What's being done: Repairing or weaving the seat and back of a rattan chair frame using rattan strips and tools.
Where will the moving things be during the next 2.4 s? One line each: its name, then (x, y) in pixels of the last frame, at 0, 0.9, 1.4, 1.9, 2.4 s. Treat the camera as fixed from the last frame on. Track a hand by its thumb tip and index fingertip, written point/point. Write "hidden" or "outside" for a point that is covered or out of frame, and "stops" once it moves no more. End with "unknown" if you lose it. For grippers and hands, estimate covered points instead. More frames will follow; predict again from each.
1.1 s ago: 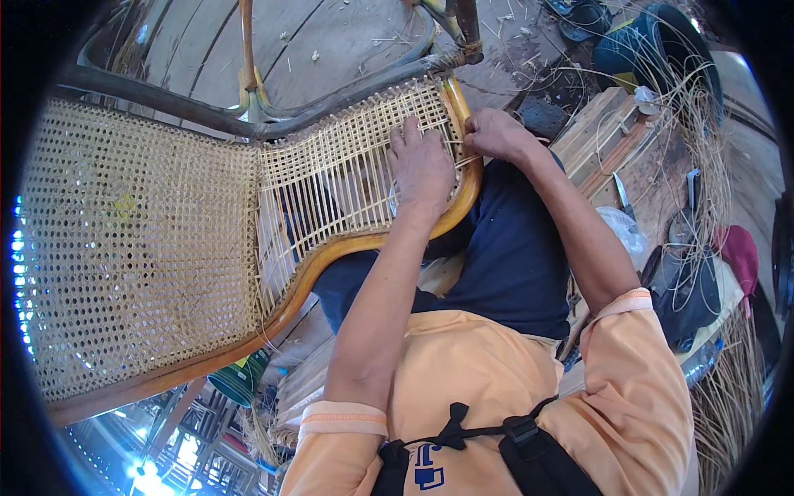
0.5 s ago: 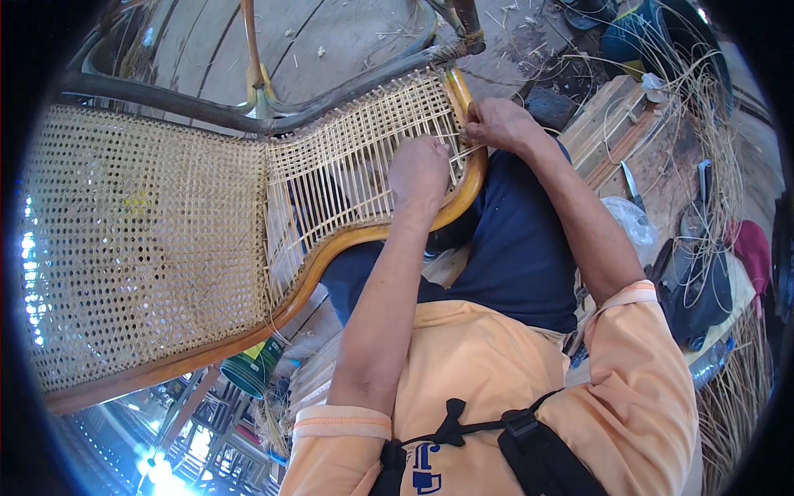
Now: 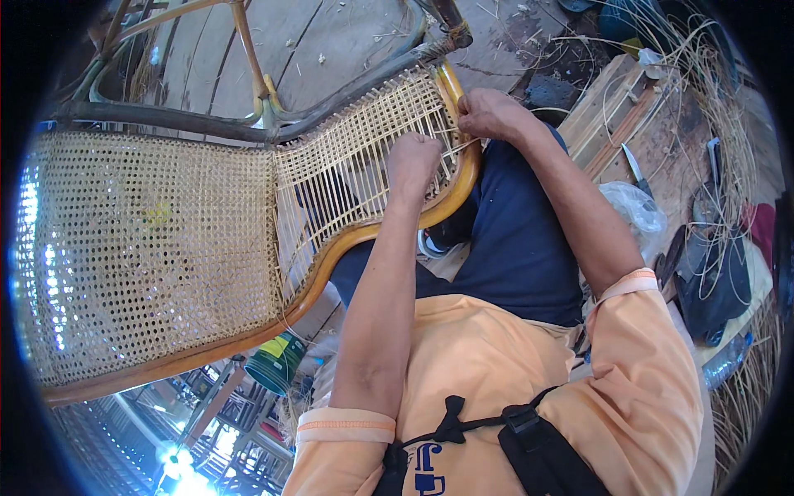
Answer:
left hand: (432, 146)/(434, 154) (429, 146)/(428, 160) (416, 155)/(422, 164) (414, 148)/(413, 149) (423, 153)/(422, 158)

